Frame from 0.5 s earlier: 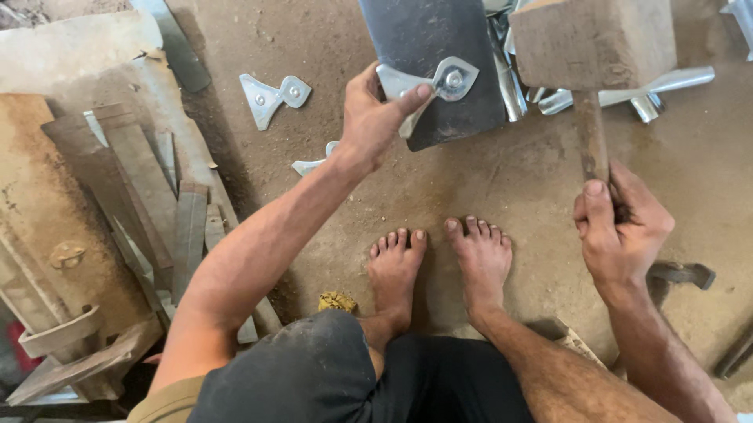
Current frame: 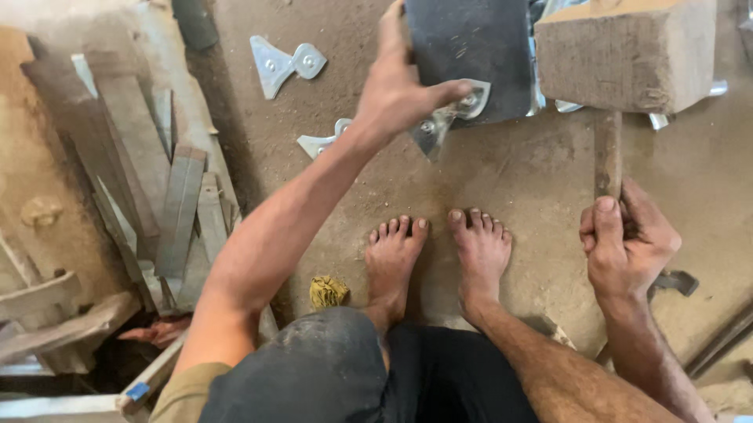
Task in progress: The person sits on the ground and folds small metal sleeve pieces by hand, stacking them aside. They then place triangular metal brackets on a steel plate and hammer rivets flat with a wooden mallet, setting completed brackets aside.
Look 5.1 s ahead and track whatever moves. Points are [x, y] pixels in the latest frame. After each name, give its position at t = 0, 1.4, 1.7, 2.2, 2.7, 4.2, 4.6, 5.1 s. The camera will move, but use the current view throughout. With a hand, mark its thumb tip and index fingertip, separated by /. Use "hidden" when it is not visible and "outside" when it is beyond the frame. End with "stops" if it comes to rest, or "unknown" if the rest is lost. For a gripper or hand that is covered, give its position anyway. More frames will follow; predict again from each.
wooden mallet: [618, 80] [554, 133] [537, 132] [507, 140] [638, 102] [637, 126] [612, 105] [608, 135]
triangular riveted metal bracket: [449, 112] [445, 142] [444, 145] [439, 151] [467, 77] [473, 64] [449, 80] [444, 85]
left hand: [470, 90]/outside [436, 121]/[440, 106] [436, 124]/[439, 110] [437, 127]/[440, 113] [470, 70]/[484, 7] [476, 67]/[446, 48] [459, 81]/[445, 53] [457, 84]/[436, 70]
right hand: [608, 193]/[598, 182] [579, 223]/[583, 195] [569, 223]/[575, 195] [567, 217]/[574, 192] [624, 212]/[610, 220] [617, 224]/[600, 218] [603, 208]/[588, 195] [597, 229]/[586, 215]

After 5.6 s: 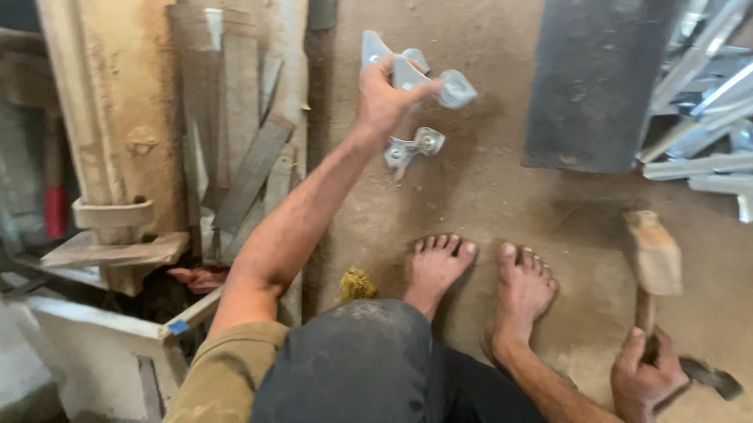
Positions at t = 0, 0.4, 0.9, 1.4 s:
wooden mallet: [653, 270] [632, 275] [670, 274] [705, 211]
triangular riveted metal bracket: [429, 85] [392, 62] stops
triangular riveted metal bracket: [412, 148] [412, 148] [435, 162] [572, 120]
left hand: [441, 83]/[420, 69] [394, 106]/[375, 69] [422, 171]/[429, 156] [558, 121]/[564, 69]
right hand: [637, 326]/[643, 329] [650, 340]/[665, 343] [656, 336]/[655, 343] [690, 312]/[687, 298]

